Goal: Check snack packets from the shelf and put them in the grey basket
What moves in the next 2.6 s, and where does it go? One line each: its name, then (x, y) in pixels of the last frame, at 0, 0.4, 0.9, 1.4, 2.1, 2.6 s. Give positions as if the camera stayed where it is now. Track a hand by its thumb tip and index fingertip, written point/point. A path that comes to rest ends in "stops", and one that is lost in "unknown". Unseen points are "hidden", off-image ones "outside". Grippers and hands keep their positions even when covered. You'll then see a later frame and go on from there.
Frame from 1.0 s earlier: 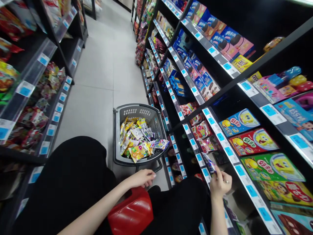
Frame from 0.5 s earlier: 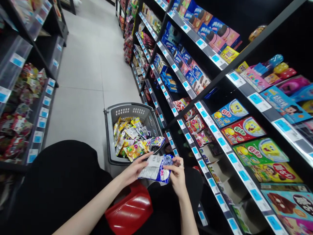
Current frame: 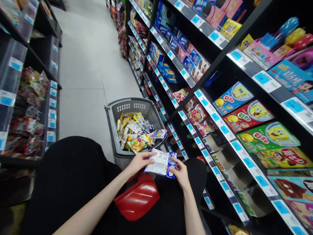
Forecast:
left hand: (155, 160)/(157, 154) (156, 163)/(157, 155) (156, 160)/(156, 163) (155, 160)/(154, 157) (152, 157)/(150, 161) (153, 156)/(147, 162)
right hand: (170, 168)/(171, 158) (171, 165)/(170, 163) (172, 160)/(171, 165) (172, 162)/(173, 161) (172, 164)/(173, 160) (171, 163)/(170, 162)

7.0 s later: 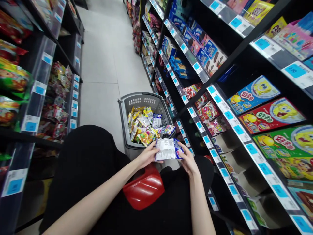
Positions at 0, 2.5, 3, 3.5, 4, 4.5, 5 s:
blue and white snack packet: (168, 149) (166, 149) (158, 154) (159, 154) (160, 154) (161, 156) (162, 150)
right hand: (180, 151)/(179, 143) (179, 149)/(181, 146) (179, 159)/(178, 148) (177, 155)/(176, 149) (178, 151)/(179, 144) (175, 152)/(175, 154) (179, 155)/(176, 151)

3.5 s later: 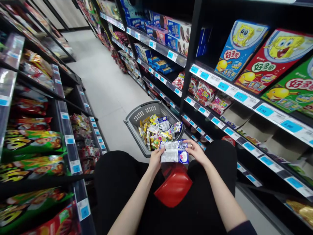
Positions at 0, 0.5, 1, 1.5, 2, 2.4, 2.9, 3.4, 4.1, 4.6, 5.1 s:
blue and white snack packet: (175, 152) (176, 152) (178, 153) (176, 147) (177, 150) (179, 145) (175, 129) (163, 123) stops
pink and white snack packet: (220, 104) (220, 104) (220, 104) (220, 104) (220, 104) (220, 104) (220, 104) (216, 103) (219, 108) (180, 151) (180, 148)
left hand: (166, 148)/(167, 149) (167, 148)/(168, 150) (168, 149)/(167, 155) (166, 154)/(169, 147) (167, 150)/(163, 141) (165, 151)/(165, 148) (164, 165)/(165, 161) (167, 164)/(168, 159) (174, 161)/(176, 157) (164, 151)/(167, 139) (170, 153)/(170, 143)
right hand: (185, 149)/(183, 143) (186, 144)/(186, 137) (184, 146)/(186, 148) (189, 147)/(185, 145) (185, 148)/(186, 144) (181, 143)/(181, 142) (169, 127)/(172, 129) (215, 102)/(222, 99) (228, 107)/(230, 105) (187, 145)/(184, 143) (187, 151)/(186, 145)

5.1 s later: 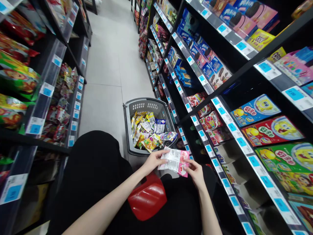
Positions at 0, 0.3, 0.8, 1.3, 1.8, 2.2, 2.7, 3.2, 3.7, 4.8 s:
left hand: (168, 162)/(170, 151) (168, 161)/(169, 156) (167, 159)/(169, 159) (166, 155)/(165, 159) (168, 157)/(167, 153) (168, 156)/(168, 157) (166, 154)/(165, 157) (166, 157)/(160, 164) (165, 154)/(166, 153) (166, 159)/(167, 157)
right hand: (184, 168)/(184, 161) (183, 166)/(183, 162) (182, 164)/(180, 165) (181, 161)/(181, 166) (182, 162)/(185, 159) (183, 163)/(188, 160) (187, 162)/(183, 160) (187, 160)/(185, 162) (186, 162)/(186, 163) (189, 163)/(187, 163)

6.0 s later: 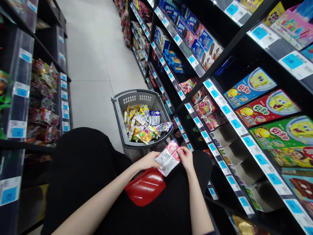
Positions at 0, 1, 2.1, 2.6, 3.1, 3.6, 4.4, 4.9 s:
pink and white snack packet: (169, 157) (167, 151) (157, 118) stops
pink and white snack packet: (214, 121) (214, 121) (214, 121) (217, 121) (166, 158) (167, 152) (168, 147) (167, 148)
left hand: (162, 168)/(165, 162) (155, 153)/(154, 142) (149, 164)/(150, 158) (150, 164)/(151, 158) (159, 146)/(165, 143) (160, 155)/(161, 142) (160, 150)/(161, 141) (159, 148)/(161, 144)
right hand: (178, 150)/(177, 150) (174, 149)/(176, 149) (211, 118)/(214, 120) (223, 120)/(225, 121) (175, 151)/(171, 152) (183, 149)/(176, 145) (175, 151)/(175, 145) (174, 148)/(173, 146)

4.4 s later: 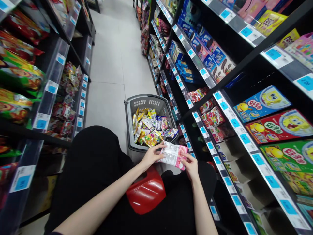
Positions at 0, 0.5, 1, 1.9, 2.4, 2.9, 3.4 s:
left hand: (166, 156)/(167, 147) (165, 154)/(167, 150) (164, 154)/(168, 155) (160, 151)/(161, 151) (165, 153)/(165, 146) (166, 156)/(167, 148) (164, 155)/(166, 156)
right hand: (180, 160)/(181, 153) (180, 156)/(178, 154) (179, 155)/(179, 158) (176, 156)/(175, 158) (180, 156)/(179, 154) (180, 158)/(180, 153) (183, 155)/(181, 156)

